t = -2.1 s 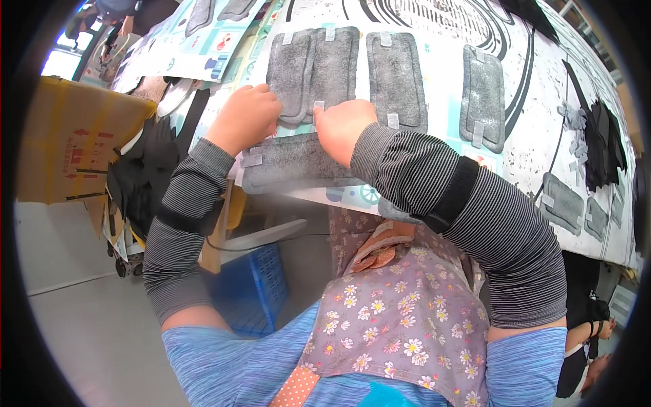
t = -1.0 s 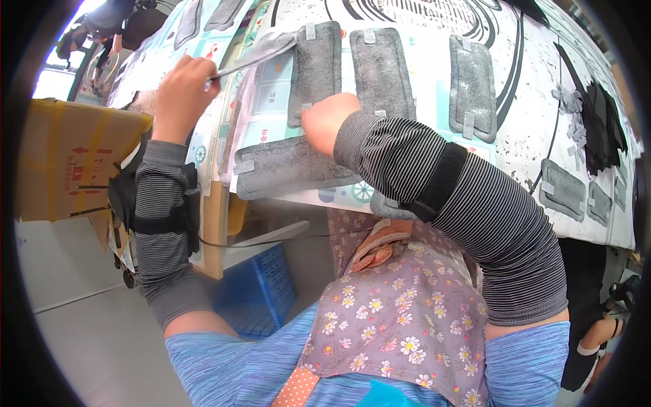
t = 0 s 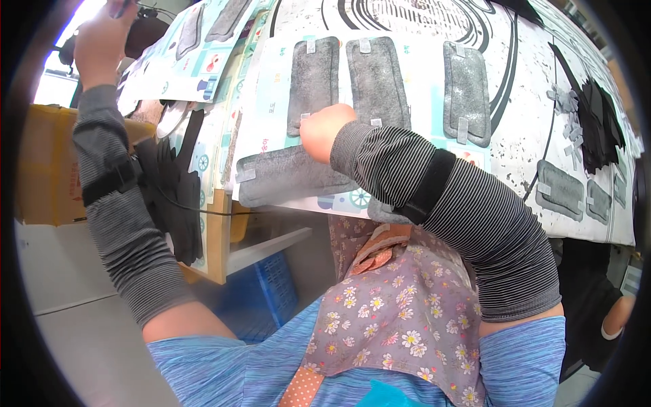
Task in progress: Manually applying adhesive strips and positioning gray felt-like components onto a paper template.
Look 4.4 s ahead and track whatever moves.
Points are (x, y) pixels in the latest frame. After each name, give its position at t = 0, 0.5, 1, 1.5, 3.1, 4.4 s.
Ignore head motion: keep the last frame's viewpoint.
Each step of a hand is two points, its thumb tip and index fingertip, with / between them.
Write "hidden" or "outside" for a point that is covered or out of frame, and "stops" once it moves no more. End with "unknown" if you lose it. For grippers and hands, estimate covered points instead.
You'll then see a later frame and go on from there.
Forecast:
teal picture poster sheet: (348, 104) (348, 104) (348, 104) (348, 104) (390, 98) (448, 87)
gray felt pad with tabs: (206, 38) (224, 27) (261, 78) (266, 85) (255, 21) (341, 11)
gray felt pad with tabs: (313, 81) (313, 79) (313, 79) (313, 79) (303, 35) (372, 30)
left hand: (132, 11)/(120, 9) (175, 50)/(168, 46) (235, 117)/(234, 115) (239, 163)/(235, 156) (304, 173)/(300, 158) (366, 140)/(365, 141)
right hand: (322, 145)/(315, 139) (313, 143)/(313, 143) (313, 144)/(314, 143) (316, 138)/(316, 138) (507, 279)/(504, 254) (454, 217)/(436, 216)

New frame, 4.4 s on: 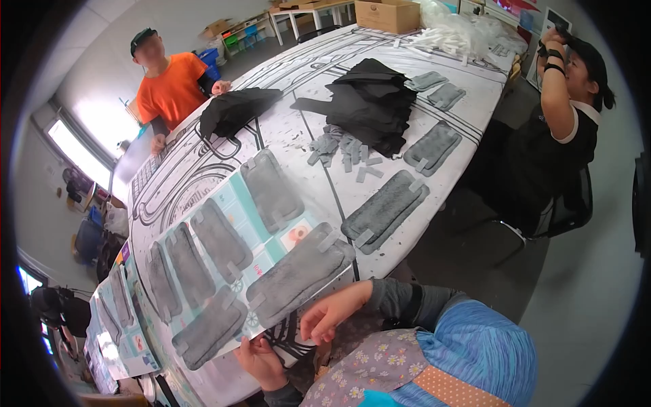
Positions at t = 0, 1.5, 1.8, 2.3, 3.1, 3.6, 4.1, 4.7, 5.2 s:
teal picture poster sheet: (244, 267) (240, 271) (239, 269) (240, 266) (250, 193) (300, 80) (331, 91) (342, 86) (339, 90)
gray felt pad with tabs: (163, 282) (161, 278) (165, 282) (172, 278) (166, 202) (237, 81) (279, 100) (287, 74) (296, 101)
gray felt pad with tabs: (189, 265) (189, 263) (190, 267) (197, 260) (205, 185) (285, 71) (317, 84) (335, 68) (338, 86)
left hand: (241, 338)/(242, 338) (249, 337)/(241, 329) (246, 337)/(241, 331) (246, 337)/(244, 334) (228, 272)/(231, 259) (317, 95)/(316, 82) (351, 109)/(353, 104) (369, 103)/(361, 96) (365, 105)/(364, 103)
right hand: (314, 337)/(310, 343) (324, 331)/(319, 337) (326, 334)/(328, 340) (324, 336)/(326, 341) (321, 345)/(320, 348) (321, 348)/(317, 348) (328, 353)/(327, 352) stops

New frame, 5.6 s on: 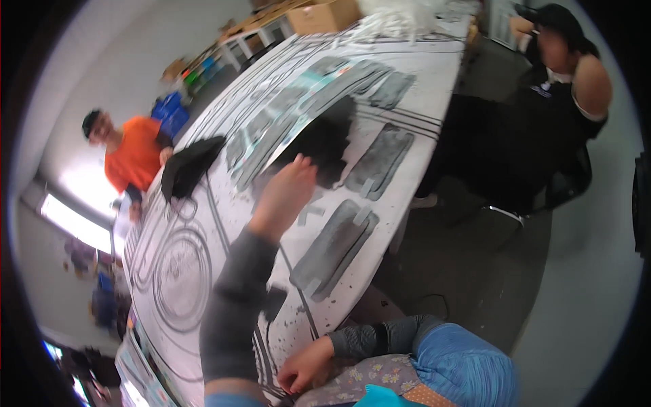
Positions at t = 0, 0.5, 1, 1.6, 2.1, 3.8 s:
left hand: (292, 163)/(302, 166) (285, 365)/(290, 367) (269, 365)/(271, 357) (291, 367)/(292, 360) (290, 370)/(294, 361) (280, 360)/(283, 356)
right hand: (294, 393)/(293, 392) (289, 386)/(291, 387) (291, 386)/(292, 387) (313, 377)/(315, 380) (328, 367)/(329, 371) (463, 53)/(449, 51)

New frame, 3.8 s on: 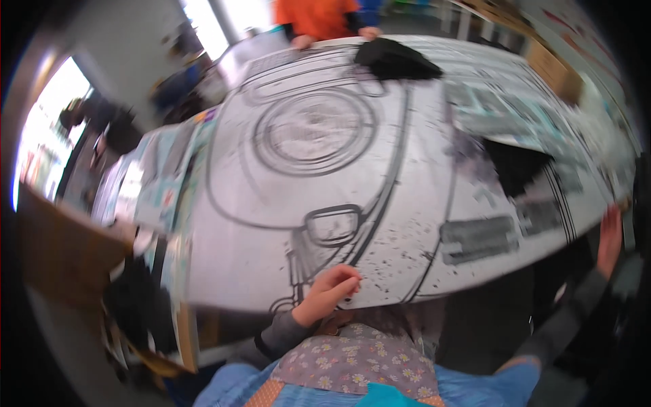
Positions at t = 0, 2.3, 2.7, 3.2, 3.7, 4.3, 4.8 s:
teal picture poster sheet: (158, 178) (158, 178) (158, 178) (158, 178) (167, 175) (217, 180) (314, 226)
plain gray felt pad: (179, 149) (179, 149) (179, 149) (179, 149) (185, 143) (258, 170) (344, 276)
plain gray felt pad: (150, 161) (150, 161) (150, 161) (150, 161) (154, 164) (202, 154) (322, 209)
left hand: (354, 281)/(358, 279) (349, 286)/(355, 283) (358, 287)/(364, 282) (265, 255)/(256, 236) (163, 210)/(162, 207) (171, 249)/(167, 231) (226, 263)/(216, 250)
right hand: (618, 217)/(613, 206) (464, 318)/(498, 354) (377, 332)/(372, 331) (361, 288)/(354, 277) (361, 286)/(357, 280) (366, 290)/(360, 281) (419, 264)/(424, 252)

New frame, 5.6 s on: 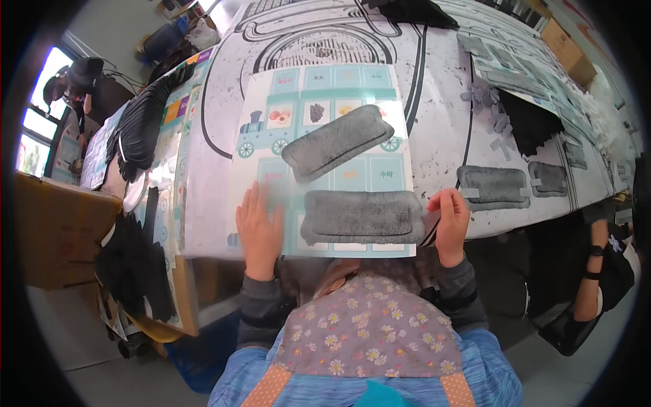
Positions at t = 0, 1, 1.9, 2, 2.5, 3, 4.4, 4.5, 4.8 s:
teal picture poster sheet: (323, 163) (323, 163) (323, 163) (323, 163) (323, 163) (318, 164) (227, 189) (227, 192) (230, 188)
plain gray felt pad: (361, 217) (361, 217) (361, 217) (361, 217) (361, 217) (365, 211) (387, 155) (385, 154) (402, 157)
plain gray felt pad: (338, 143) (338, 143) (338, 143) (338, 143) (338, 143) (332, 136) (227, 176) (226, 178) (231, 175)
left hand: (277, 206)/(266, 186) (318, 234)/(315, 238) (318, 244)/(316, 238) (295, 226)/(290, 220) (229, 208)/(223, 209) (238, 213)/(223, 212) (169, 259)/(165, 257) stops
right hand: (446, 193)/(436, 204) (428, 209)/(427, 216) (431, 211)/(428, 219) (441, 212)/(437, 215) (432, 208)/(426, 199) (423, 200)/(423, 207) (453, 126)/(458, 129) (450, 126)/(456, 129) (361, 138)/(371, 135)

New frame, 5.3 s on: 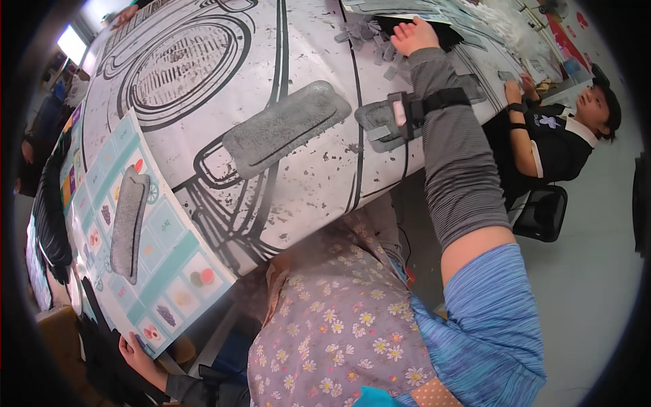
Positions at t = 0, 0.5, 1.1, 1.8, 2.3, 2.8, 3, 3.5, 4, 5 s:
teal picture poster sheet: (407, 6) (421, 6) outside stops
teal picture poster sheet: (140, 234) (139, 236) (148, 239) (136, 253) (96, 259) (50, 236) (50, 237) (46, 257) hidden hidden
plain gray felt pad: (129, 224) (131, 226) (141, 221) (145, 211) (152, 199) (208, 235) (216, 242) (220, 238) (225, 236) (225, 236)
left hand: (128, 333)/(125, 333) (130, 337)/(126, 336) (136, 333)/(131, 332) (137, 328)/(131, 328) (123, 341)/(118, 342) (81, 280)/(77, 286) (89, 274)/(80, 277) (169, 291)/(166, 292) (187, 295)/(178, 294) (157, 315)/(152, 315)
right hand: (414, 18)/(404, 19) (416, 15)/(411, 13) (341, 13)/(334, 27) (163, 171)/(168, 157) (186, 164)/(191, 161) (268, 238)/(273, 222) (280, 246)/(285, 235) (287, 230)/(288, 224) (314, 205)/(312, 198) (382, 65)/(390, 59)

